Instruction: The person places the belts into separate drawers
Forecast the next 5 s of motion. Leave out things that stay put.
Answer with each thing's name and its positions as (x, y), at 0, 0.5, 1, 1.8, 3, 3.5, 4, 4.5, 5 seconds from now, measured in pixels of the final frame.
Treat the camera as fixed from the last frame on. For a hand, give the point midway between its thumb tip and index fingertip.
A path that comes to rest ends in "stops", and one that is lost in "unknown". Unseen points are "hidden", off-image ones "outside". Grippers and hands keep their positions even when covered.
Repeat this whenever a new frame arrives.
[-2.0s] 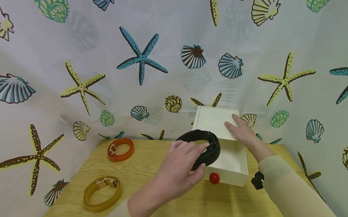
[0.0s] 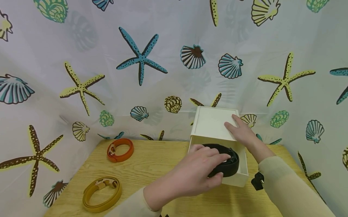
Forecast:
coiled black belt: (221, 160) (225, 161) (226, 160) (225, 156) (223, 153) (221, 152) (221, 152) (221, 153) (218, 153)
left hand: (211, 160) (213, 159) (213, 155) (212, 151) (211, 152) (210, 151) (210, 152) (210, 152) (211, 148)

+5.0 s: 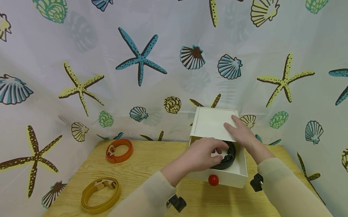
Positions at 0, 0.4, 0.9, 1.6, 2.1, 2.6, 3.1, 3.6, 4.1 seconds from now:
left hand: (210, 149) (211, 148) (210, 148) (209, 153) (207, 159) (205, 166) (203, 171) (201, 176) (202, 179)

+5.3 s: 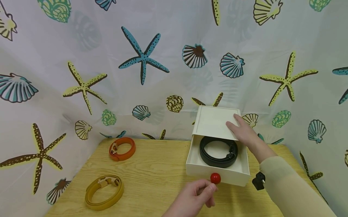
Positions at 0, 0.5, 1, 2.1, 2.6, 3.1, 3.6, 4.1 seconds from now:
white top drawer with red knob: (218, 166) (218, 166) (218, 165) (218, 164) (219, 163) (219, 161) (218, 157) (219, 154)
left hand: (203, 181) (203, 179) (204, 176) (205, 175) (206, 173) (205, 170) (205, 166) (206, 161)

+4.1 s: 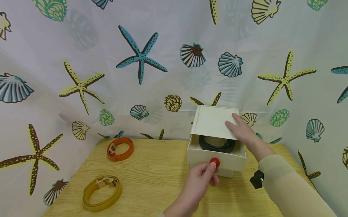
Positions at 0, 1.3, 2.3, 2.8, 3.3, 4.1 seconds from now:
white top drawer with red knob: (217, 154) (216, 148) (216, 145) stops
left hand: (204, 161) (204, 152) (204, 147) stops

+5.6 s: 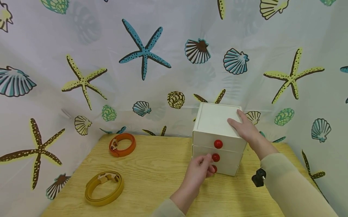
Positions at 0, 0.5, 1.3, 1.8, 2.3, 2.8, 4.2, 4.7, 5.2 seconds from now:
left hand: (199, 153) (200, 155) (202, 155) (204, 154) (205, 154) (205, 154) (205, 154) (204, 156) (204, 158)

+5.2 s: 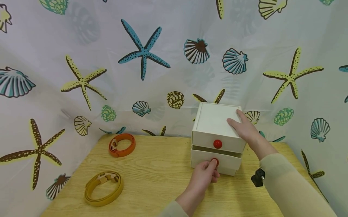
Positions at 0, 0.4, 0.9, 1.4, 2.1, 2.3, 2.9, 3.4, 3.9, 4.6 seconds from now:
white middle drawer with red knob: (216, 159) (216, 159) (216, 161) (216, 162) (216, 164) (216, 165) (216, 166) (216, 168) (216, 170) (216, 172)
left hand: (204, 158) (204, 160) (204, 164) (204, 167) (204, 171) (204, 172) (204, 175) (203, 178) (202, 181) (201, 185)

